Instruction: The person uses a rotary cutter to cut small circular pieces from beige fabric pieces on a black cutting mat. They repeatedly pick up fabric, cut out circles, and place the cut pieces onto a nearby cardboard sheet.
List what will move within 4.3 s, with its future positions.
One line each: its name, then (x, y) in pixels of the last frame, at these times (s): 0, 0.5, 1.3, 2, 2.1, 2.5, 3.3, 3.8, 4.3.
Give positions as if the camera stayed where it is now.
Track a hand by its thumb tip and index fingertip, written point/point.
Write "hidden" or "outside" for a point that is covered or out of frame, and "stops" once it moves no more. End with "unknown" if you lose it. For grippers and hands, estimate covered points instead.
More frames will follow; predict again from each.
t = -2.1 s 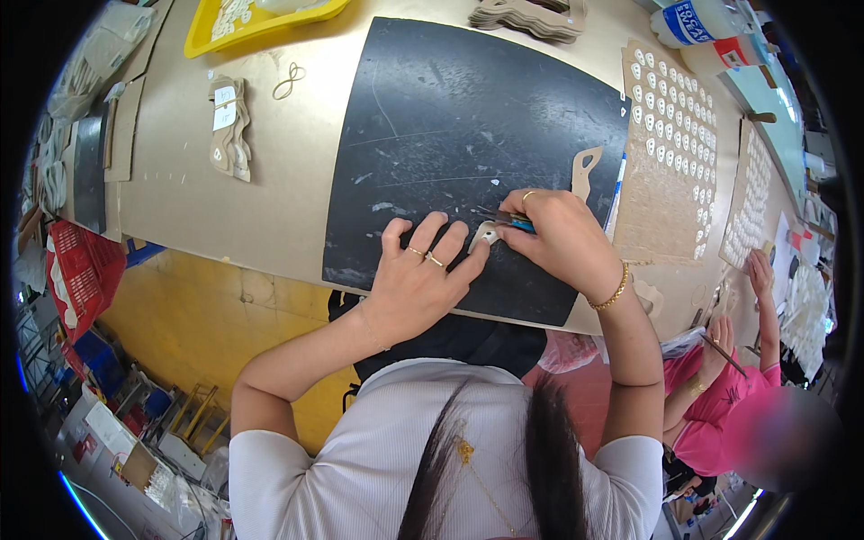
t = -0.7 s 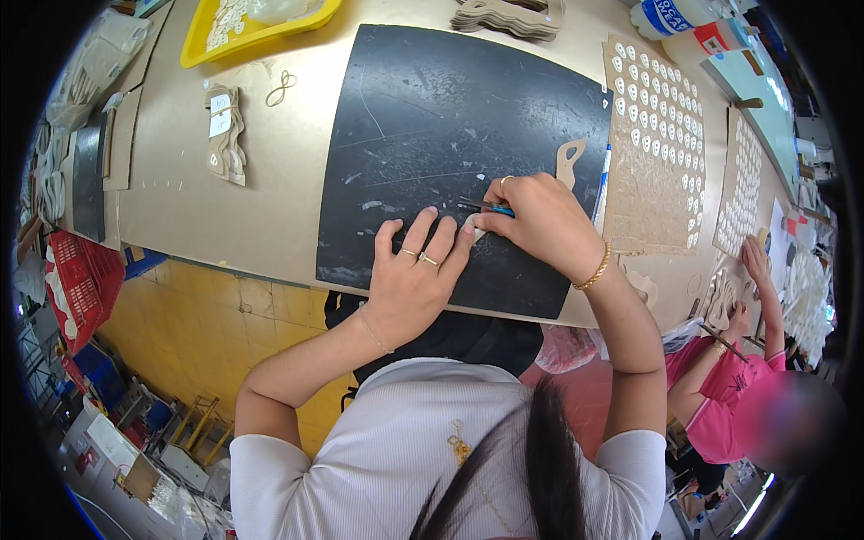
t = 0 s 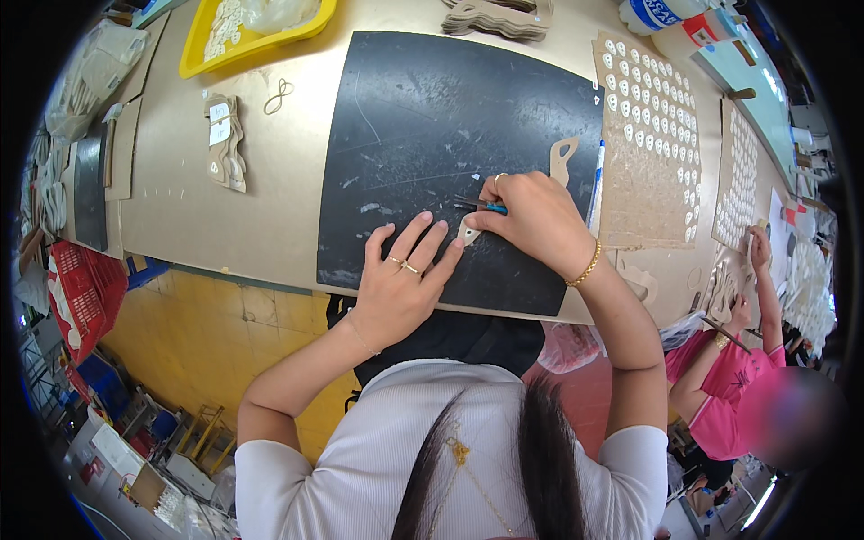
blue-handled thread snips: (485, 205) (503, 200) (493, 203) (483, 195) (483, 195) (480, 194) (489, 198) (486, 197) (577, 225)
beige U-shaped fabric piece: (559, 173) (559, 167) (561, 169) (561, 168) (561, 168) (561, 167) (562, 166) (563, 174) (548, 206)
left hand: (436, 270)/(457, 245) (442, 269)/(459, 243) (446, 260)/(464, 228) (454, 224)/(446, 212) (455, 223)/(446, 211) (455, 224)/(447, 210) (451, 238)/(448, 214) (458, 236)/(451, 210) (455, 239)/(455, 213)
right hand: (471, 221)/(493, 206) (484, 221)/(499, 197) (486, 223)/(495, 195) (475, 218)/(489, 190) (475, 219)/(490, 192) (471, 216)/(491, 187) (484, 223)/(493, 192) (481, 222)/(489, 190) (554, 212)/(569, 213)

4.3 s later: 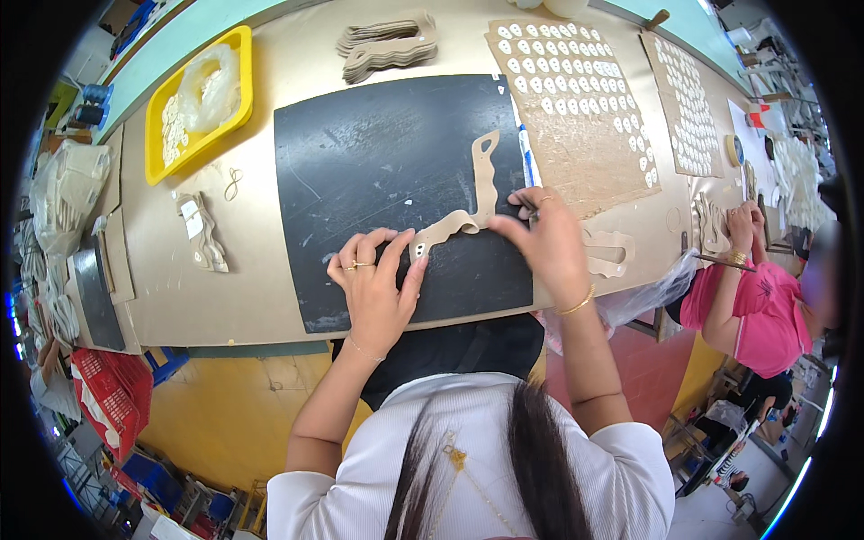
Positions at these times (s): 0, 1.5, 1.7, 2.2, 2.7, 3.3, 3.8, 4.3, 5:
blue-handled thread snips: (527, 212) (632, 262) (645, 259) (598, 136) (552, 102) (556, 116) (430, 234) (463, 147) (398, 47)
beige U-shaped fabric piece: (485, 205) (609, 273) (619, 272) (611, 258) stops
small white eyelet piece: hidden hidden hidden (582, 124) (546, 105) (534, 113) (416, 231) stops
left hand: (417, 262)/(409, 239) (436, 299)/(444, 258) (433, 297)/(443, 256) (517, 280)/(536, 252) (545, 273)/(556, 250) (549, 275)/(567, 254) (406, 235)/(389, 212) (412, 233)/(396, 203) (400, 230)/(394, 211)
right hand: (499, 208)/(516, 203) (608, 256)/(610, 258) (631, 248)/(631, 247) (593, 148)/(600, 128) (564, 106)/(567, 112) (551, 131)/(550, 116) (433, 246)/(445, 241) (445, 163)/(447, 141) (393, 50)/(397, 39)

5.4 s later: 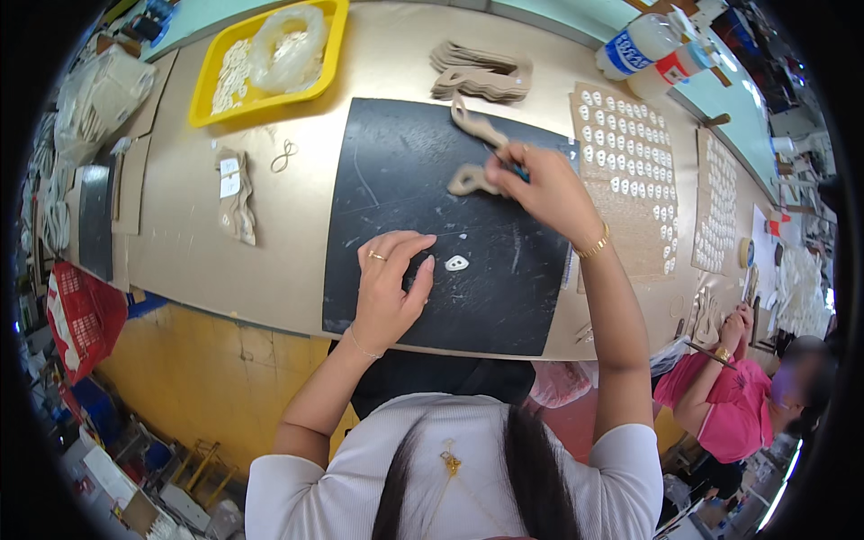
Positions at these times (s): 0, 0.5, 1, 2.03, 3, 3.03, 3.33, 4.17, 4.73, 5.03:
blue-handled thread snips: (514, 167) (502, 256) (499, 263) (493, 260) (490, 258) (491, 257) (488, 254) (483, 252) (493, 252) (492, 252)
beige U-shaped fabric piece: (494, 143) (508, 220) stops
left hand: (429, 263)/(430, 240) (428, 293)/(436, 275) (430, 299)/(444, 275) (439, 299)/(449, 274) (432, 310)/(453, 280) (432, 309)/(453, 279) (434, 306)/(451, 275) (432, 305)/(453, 273) (432, 298)/(446, 266) (432, 296)/(448, 269)
right hand: (491, 171)/(495, 167) (478, 258)/(485, 255) (479, 262)/(486, 259) (472, 264)/(489, 257) (467, 264)/(486, 262) (467, 263)/(485, 261) (462, 259)/(484, 258) (454, 259)/(485, 250) (465, 254)/(488, 258) (464, 259)/(487, 254)

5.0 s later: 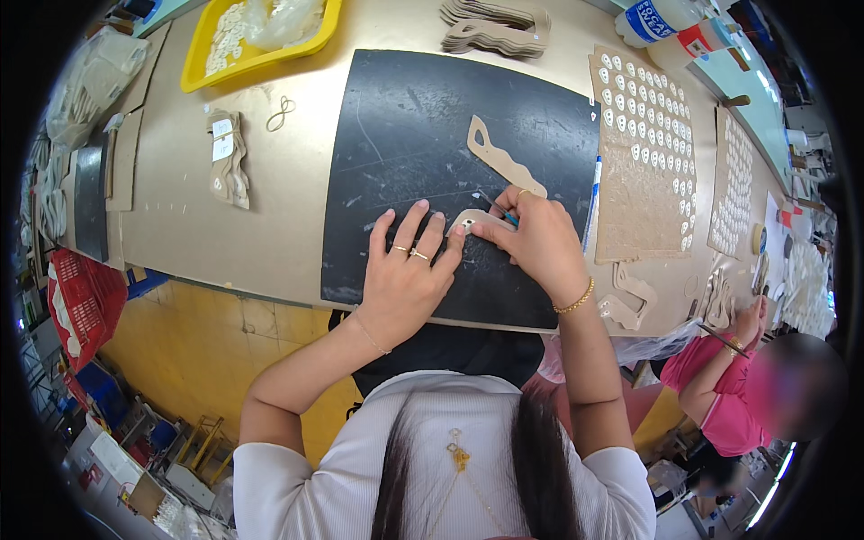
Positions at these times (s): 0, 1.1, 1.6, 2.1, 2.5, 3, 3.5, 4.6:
blue-handled thread snips: (506, 216) (503, 207) (557, 205) (546, 225) (599, 282) (651, 323) (646, 157) (543, 212)
beige U-shaped fabric piece: (524, 180) (514, 168) (533, 189) (525, 208) (583, 256) (640, 300) stops
small white eyelet piece: (467, 224) (466, 221) (469, 222) (473, 264) (520, 273) (605, 308) stops
small white eyelet piece: hidden hidden hidden hidden (641, 154) (641, 154) (640, 152) (530, 205)
left hand: (441, 262)/(458, 232) (430, 247)/(452, 222) (437, 249)/(457, 219) (445, 286)/(470, 260) (430, 276)/(453, 236) (433, 269)/(455, 235) (574, 303)/(595, 283) (544, 300)/(552, 287)
right hand: (476, 222)/(500, 218) (483, 214)/(500, 198) (530, 196)/(549, 175) (524, 227)/(542, 212) (584, 267)/(588, 259) (645, 307)/(652, 307) (655, 164)/(648, 159) (546, 225)/(547, 212)

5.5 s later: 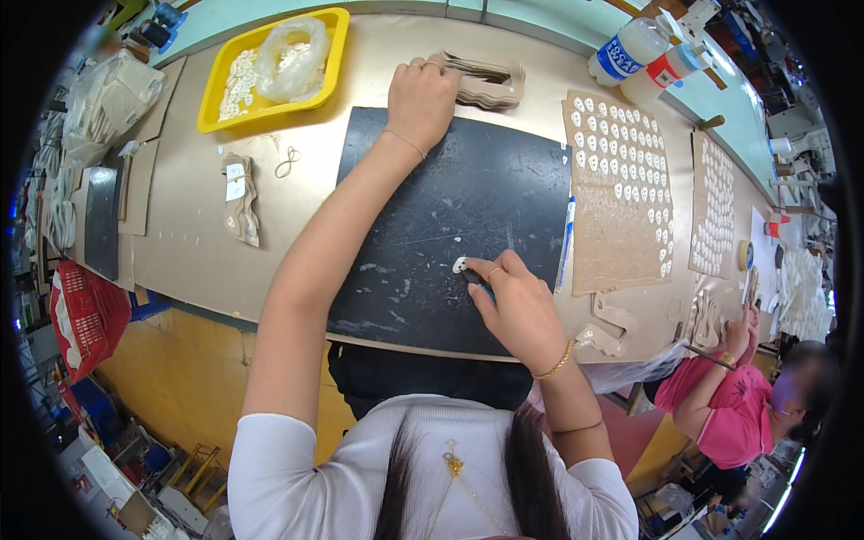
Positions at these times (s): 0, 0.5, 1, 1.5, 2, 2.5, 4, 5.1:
blue-handled thread snips: (473, 274) (469, 274) (562, 230) (493, 199) (519, 253) (570, 215) (486, 251) (493, 251)
beige U-shaped fabric piece: (483, 78) (485, 79) (493, 91) (474, 155) (503, 232) (516, 209) (513, 225) (517, 223)
left hand: (451, 83)/(450, 80) (466, 87)/(464, 82) (493, 114)/(494, 111) (450, 216)/(450, 204) (438, 298)/(443, 282) (467, 244)/(458, 210) (439, 303)/(457, 273) (441, 304)/(458, 274)
right hand: (475, 288)/(474, 264) (473, 287)/(468, 265) (517, 223)/(525, 190) (463, 212)/(465, 209) (492, 255)/(498, 246) (543, 207)/(546, 203) (468, 261)/(480, 248) (480, 259)/(496, 247)

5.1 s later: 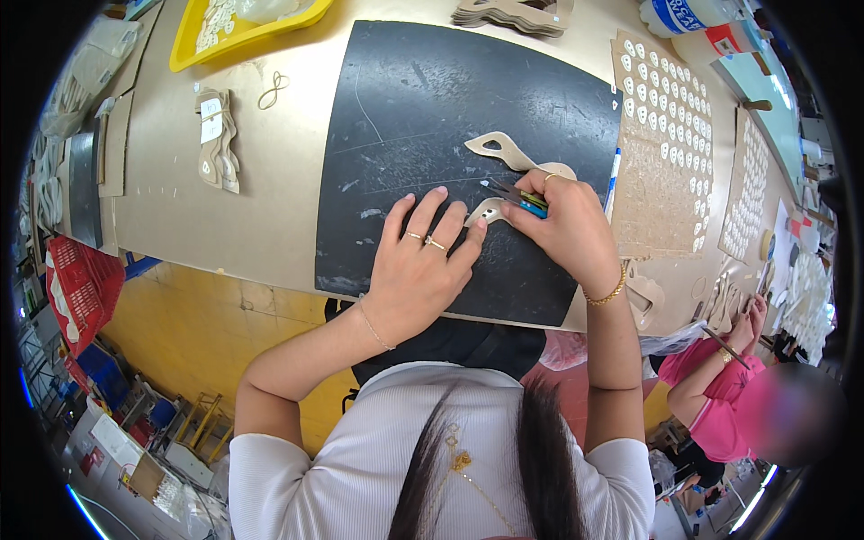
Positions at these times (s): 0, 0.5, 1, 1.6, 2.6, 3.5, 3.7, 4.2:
left hand: (456, 257)/(479, 224) (460, 257)/(478, 224) (461, 247)/(483, 223) (448, 250)/(477, 216) (440, 255)/(466, 219) (475, 201)/(469, 184) stops
right hand: (505, 208)/(524, 194) (500, 210)/(521, 194) (498, 208)/(521, 195) (491, 205)/(519, 194) (489, 201)/(517, 186) (501, 212)/(518, 201) (493, 205)/(519, 199) (492, 204)/(517, 199)

